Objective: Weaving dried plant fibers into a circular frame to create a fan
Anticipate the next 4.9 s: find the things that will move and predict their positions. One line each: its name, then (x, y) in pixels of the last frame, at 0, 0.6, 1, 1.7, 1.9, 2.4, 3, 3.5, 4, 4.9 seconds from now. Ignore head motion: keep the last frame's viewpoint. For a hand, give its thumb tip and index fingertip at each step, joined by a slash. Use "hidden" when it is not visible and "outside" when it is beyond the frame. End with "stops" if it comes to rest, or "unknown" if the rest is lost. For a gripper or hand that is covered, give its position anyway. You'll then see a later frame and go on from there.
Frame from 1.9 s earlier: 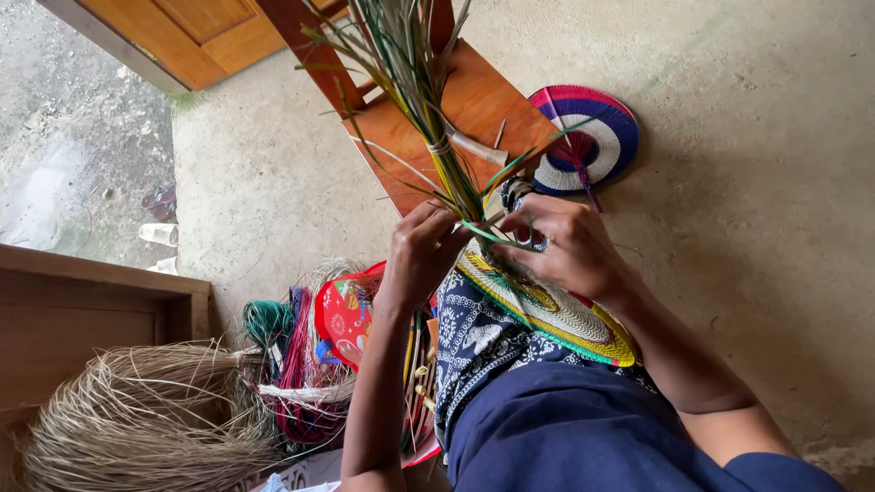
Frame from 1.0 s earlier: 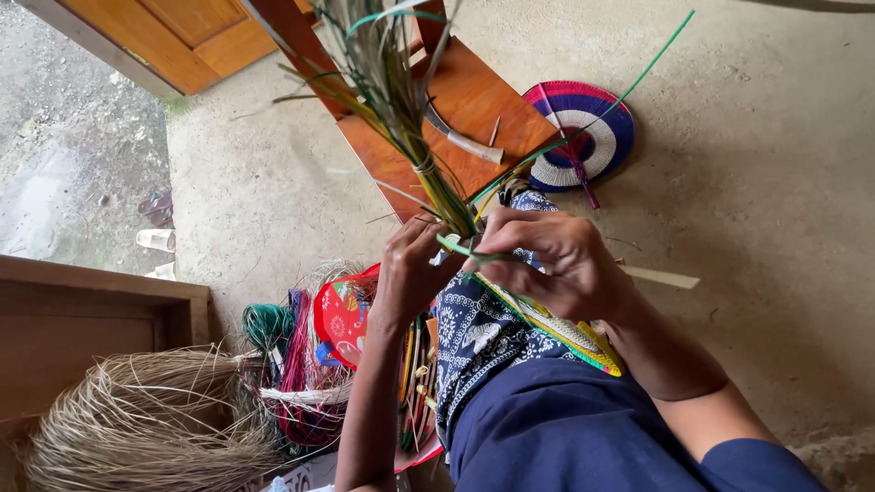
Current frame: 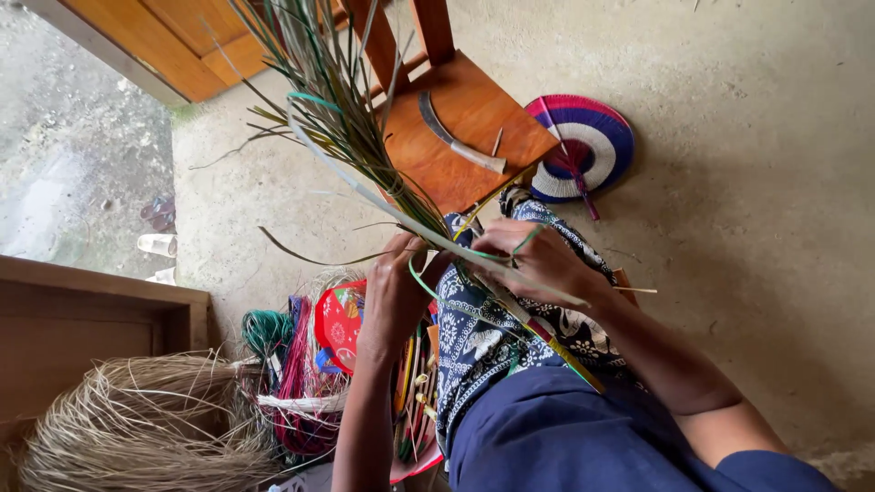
woven yellow-green fan with long fiber bundle: (509, 303) (480, 293) (495, 300) (506, 287) (511, 283) (506, 288) (513, 293) (499, 302) (517, 296) (532, 297)
left hand: (456, 254)/(430, 260) (425, 242)/(414, 244) (439, 249)/(422, 246) (479, 206)/(483, 200) (489, 211)/(488, 201) (487, 210)/(491, 198) (503, 236)/(485, 235) (485, 218)/(479, 232) (493, 230)/(486, 239) (483, 233)/(480, 241)
right hand: (471, 265)/(475, 257) (482, 265)/(456, 216) (444, 254)/(453, 239) (473, 210)/(485, 210) (497, 182)/(503, 176) (483, 174)/(492, 176) (494, 215)/(505, 225) (485, 277)/(483, 288) (514, 222)/(517, 246) (497, 241)/(494, 259)

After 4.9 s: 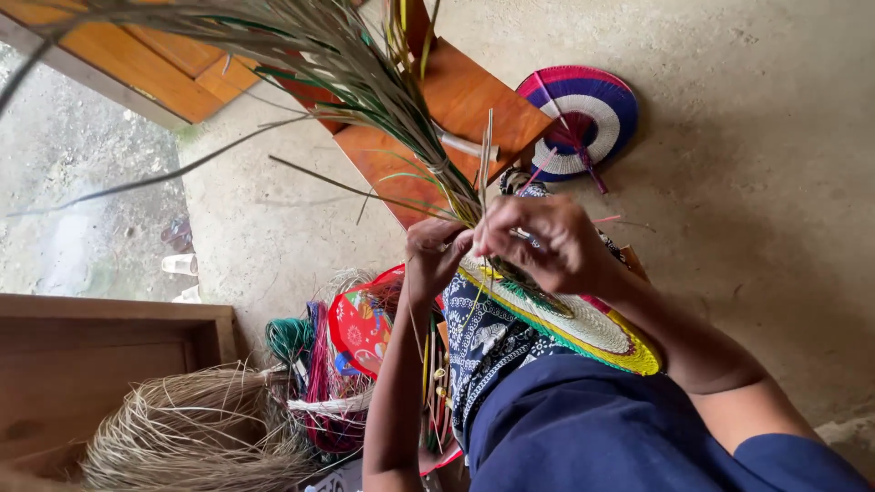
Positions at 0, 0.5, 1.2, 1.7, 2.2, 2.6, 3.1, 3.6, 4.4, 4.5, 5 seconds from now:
woven yellow-green fan with long fiber bundle: (526, 291) (509, 291) (490, 292) (529, 313) (466, 288) (490, 301) (470, 298) (501, 290) (510, 291) (513, 293) (503, 293)
left hand: (475, 230)/(474, 237) (448, 251)/(440, 251) (435, 261)/(433, 265) (426, 253)/(424, 264) (422, 250)/(412, 258) (448, 264)/(441, 268) (422, 253)/(418, 254) (486, 212)/(479, 204) (501, 220)/(505, 200) (506, 221)/(512, 201) (501, 218)/(503, 199)
right hand: (481, 240)/(480, 258) (476, 248)/(485, 252) (436, 221)/(426, 221) (444, 287)/(450, 297) (431, 234)/(447, 243) (445, 260)/(446, 279) (437, 278)/(435, 237) (491, 244)/(512, 238) (523, 201)/(511, 209) (523, 196)/(508, 210) (518, 247)/(497, 246)

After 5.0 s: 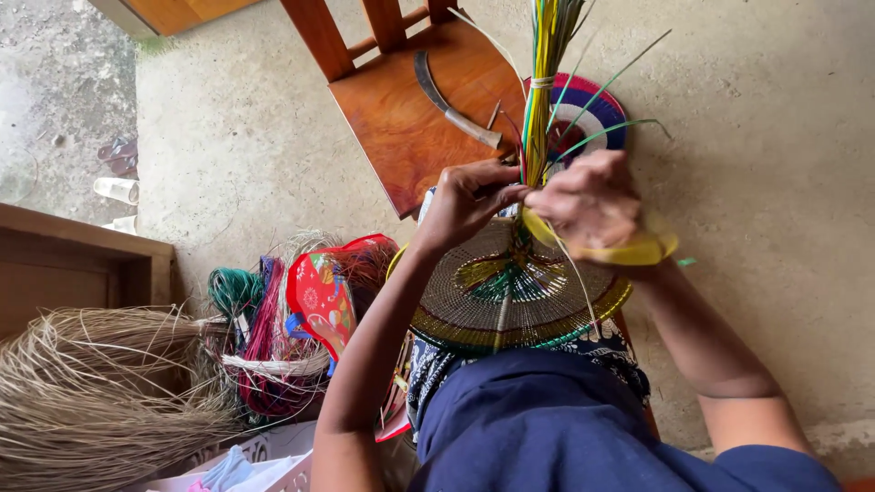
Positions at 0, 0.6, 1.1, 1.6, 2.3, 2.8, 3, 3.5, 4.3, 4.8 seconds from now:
woven yellow-green fan with long fiber bundle: (517, 269) (524, 273) (527, 273) (513, 269) (561, 274) (530, 269) (542, 299) (522, 275) (513, 270) (478, 255)
left hand: (524, 195)/(530, 176) (534, 205)/(530, 191) (533, 207)/(536, 193) (523, 195)/(510, 195) (543, 215)/(533, 212) (504, 190)/(492, 203) (490, 191)/(461, 202) (475, 212)/(444, 224) (462, 196)/(430, 217) (430, 192)/(413, 208)
right hand: (551, 222)/(526, 219) (529, 168)/(533, 157) (567, 188)/(546, 202) (532, 235)/(542, 220) (733, 214)/(648, 150) (524, 248)/(508, 234) (486, 287)/(481, 262) (494, 190)/(473, 216) (476, 214)/(476, 202) (566, 143)/(489, 173)

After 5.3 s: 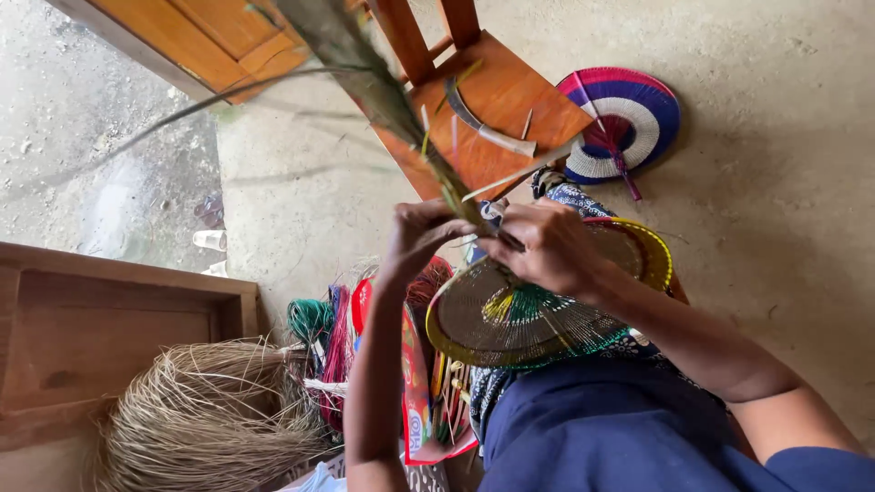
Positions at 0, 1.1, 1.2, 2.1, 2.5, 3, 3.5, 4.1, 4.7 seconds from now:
woven yellow-green fan with long fiber bundle: (520, 294) (543, 277) (544, 278) (545, 297) (546, 283) (553, 288) (548, 285) (540, 289) (524, 284)
left hand: (480, 229)/(470, 234) (511, 221)/(506, 223) (517, 227)/(504, 221) (505, 210)/(501, 220) (528, 217)/(509, 220) (522, 209)/(519, 221) (500, 228)/(495, 236) (492, 239)/(461, 256) (459, 241)/(459, 253)
right hand: (483, 240)/(515, 252) (537, 222)/(512, 213) (522, 227)/(505, 221) (517, 293)/(525, 290) (527, 216)/(535, 236) (545, 220)/(550, 218) (507, 230)/(495, 225) (494, 227)/(511, 241) (458, 226)/(450, 211)

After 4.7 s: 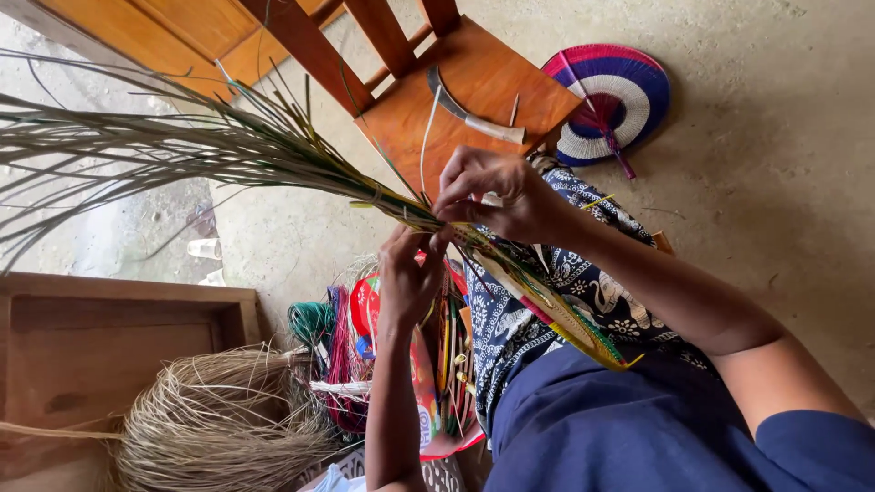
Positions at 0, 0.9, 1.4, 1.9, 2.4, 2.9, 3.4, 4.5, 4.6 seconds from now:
woven yellow-green fan with long fiber bundle: (513, 273) (499, 286) (334, 329) (329, 368) (322, 413) (403, 380) (435, 347) (511, 284) (513, 288)
left hand: (444, 233)/(445, 245) (418, 232)/(412, 245) (202, 331)/(204, 325) unknown
right hand: (441, 219)/(431, 204) (437, 241)/(429, 255) (568, 243)/(555, 248) (581, 252)/(572, 251) (480, 228)/(477, 188) (464, 102)/(476, 125) (352, 141)/(319, 124) (473, 198)/(466, 168) (458, 205)/(449, 173)

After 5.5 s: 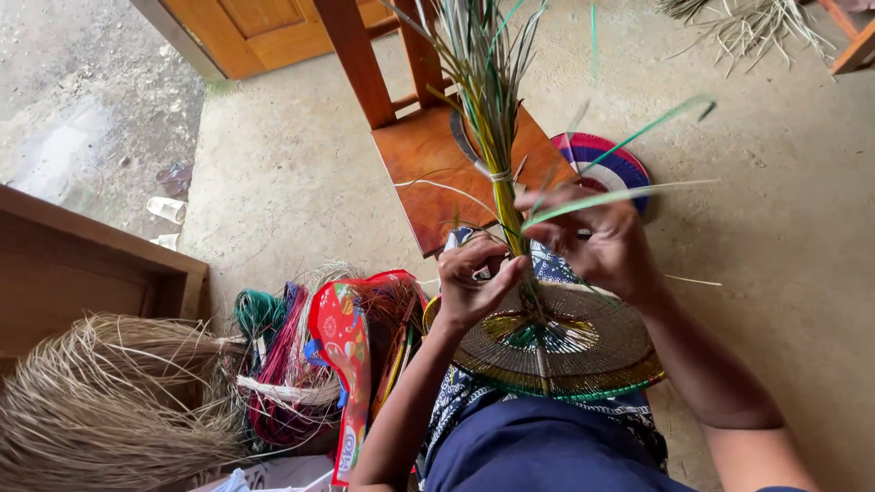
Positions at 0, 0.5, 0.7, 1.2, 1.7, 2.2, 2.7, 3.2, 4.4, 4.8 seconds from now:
woven yellow-green fan with long fiber bundle: (536, 320) (539, 321) (555, 316) (541, 308) (528, 319) (488, 306) (533, 339) (533, 311) (547, 319) (545, 318)
left hand: (526, 256)/(510, 259) (529, 247)/(512, 254) (550, 250)/(535, 247) (512, 248)/(504, 255) (485, 266)/(461, 274) (444, 252)/(439, 254) (486, 266)/(484, 255) (515, 231)/(517, 221) (544, 255)/(541, 241) (538, 244)/(534, 241)
right hand: (533, 227)/(527, 208) (552, 283)/(556, 267) (577, 248)/(566, 260) (524, 242)/(526, 207) (504, 275)/(513, 273) (458, 262)/(450, 215) (482, 277)/(504, 282) (540, 226)/(542, 216) (555, 216)/(563, 220) (565, 249)/(564, 251)

